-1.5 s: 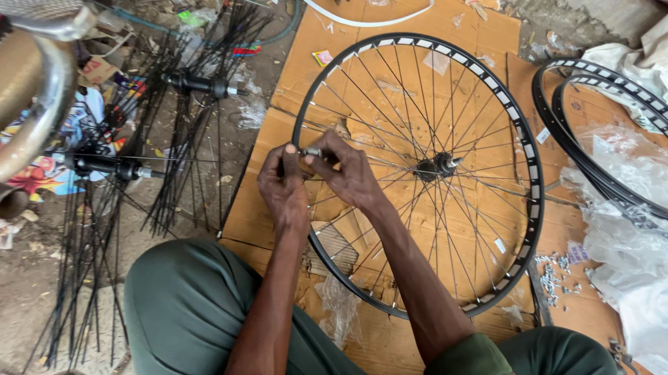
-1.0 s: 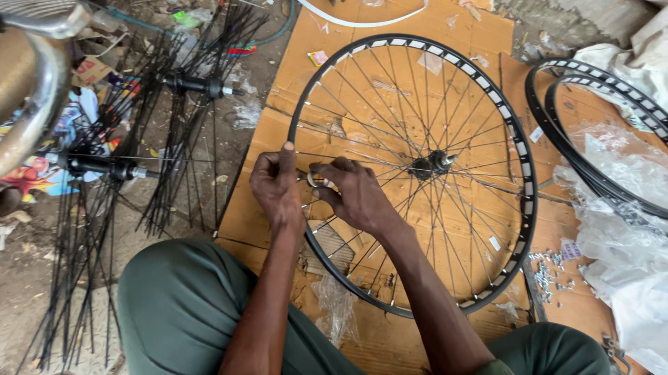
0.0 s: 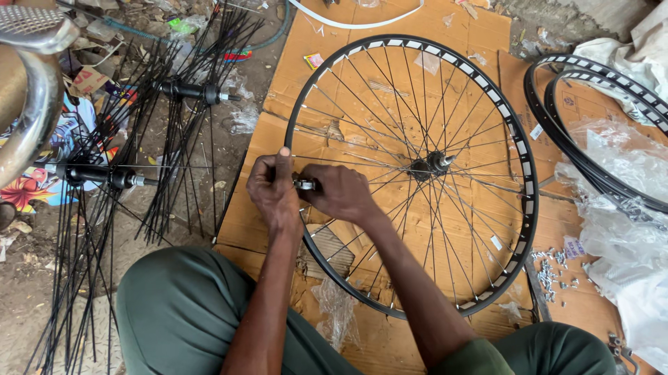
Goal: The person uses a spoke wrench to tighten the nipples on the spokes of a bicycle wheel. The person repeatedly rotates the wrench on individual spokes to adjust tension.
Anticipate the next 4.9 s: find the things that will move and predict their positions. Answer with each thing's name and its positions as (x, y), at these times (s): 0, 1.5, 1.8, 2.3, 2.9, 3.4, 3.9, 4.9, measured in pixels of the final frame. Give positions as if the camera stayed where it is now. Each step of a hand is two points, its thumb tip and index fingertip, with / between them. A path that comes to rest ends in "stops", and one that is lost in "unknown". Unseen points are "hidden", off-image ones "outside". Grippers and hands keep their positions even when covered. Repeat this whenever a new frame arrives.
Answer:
small round metal spoke wrench: (305, 183) (304, 174) (310, 165) (319, 147) (305, 150) (306, 151) (304, 161) (301, 181)
left hand: (283, 148)/(288, 166) (282, 146)/(293, 157) (287, 148)/(296, 151) (286, 146)/(293, 159) (282, 150)/(292, 166) (285, 146)/(293, 160) (280, 150)/(286, 169) (279, 150)/(280, 185)
right hand: (306, 194)/(306, 181) (303, 183)/(311, 165) (304, 132)/(321, 131) (316, 157)/(325, 139) (301, 162)/(306, 143) (304, 174)/(311, 154) (306, 147)/(320, 142) (306, 193)/(315, 187)

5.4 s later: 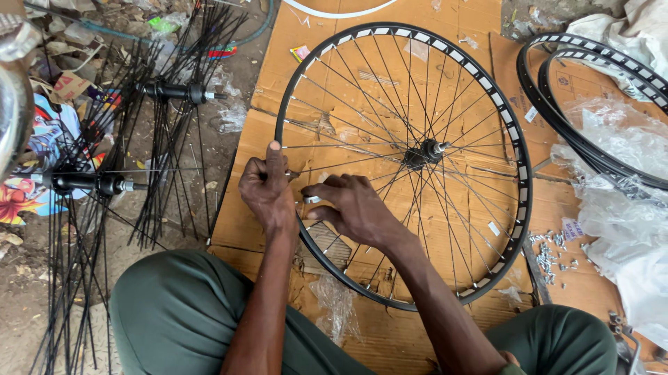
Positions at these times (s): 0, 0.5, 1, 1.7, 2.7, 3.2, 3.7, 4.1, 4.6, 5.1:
small round metal spoke wrench: (312, 198) (300, 204) (295, 149) (306, 168) (296, 175) (299, 172) (297, 189) (292, 181) (294, 150) (302, 148)
left hand: (272, 144)/(276, 178) (269, 146)/(272, 179) (271, 146)/(280, 158) (265, 146)/(275, 174) (268, 147)/(273, 180) (270, 145)/(271, 178) (269, 144)/(272, 174) (268, 143)/(275, 172) (273, 149)/(283, 153) (273, 147)/(283, 151)
right hand: (308, 211)/(304, 193) (307, 218)/(311, 209) (295, 143)/(304, 145) (306, 178)/(305, 158) (295, 166)/(302, 168) (299, 186)/(305, 175) (299, 189)/(311, 187) (304, 197)/(305, 190) (289, 136)/(304, 146) (298, 159)/(300, 143)

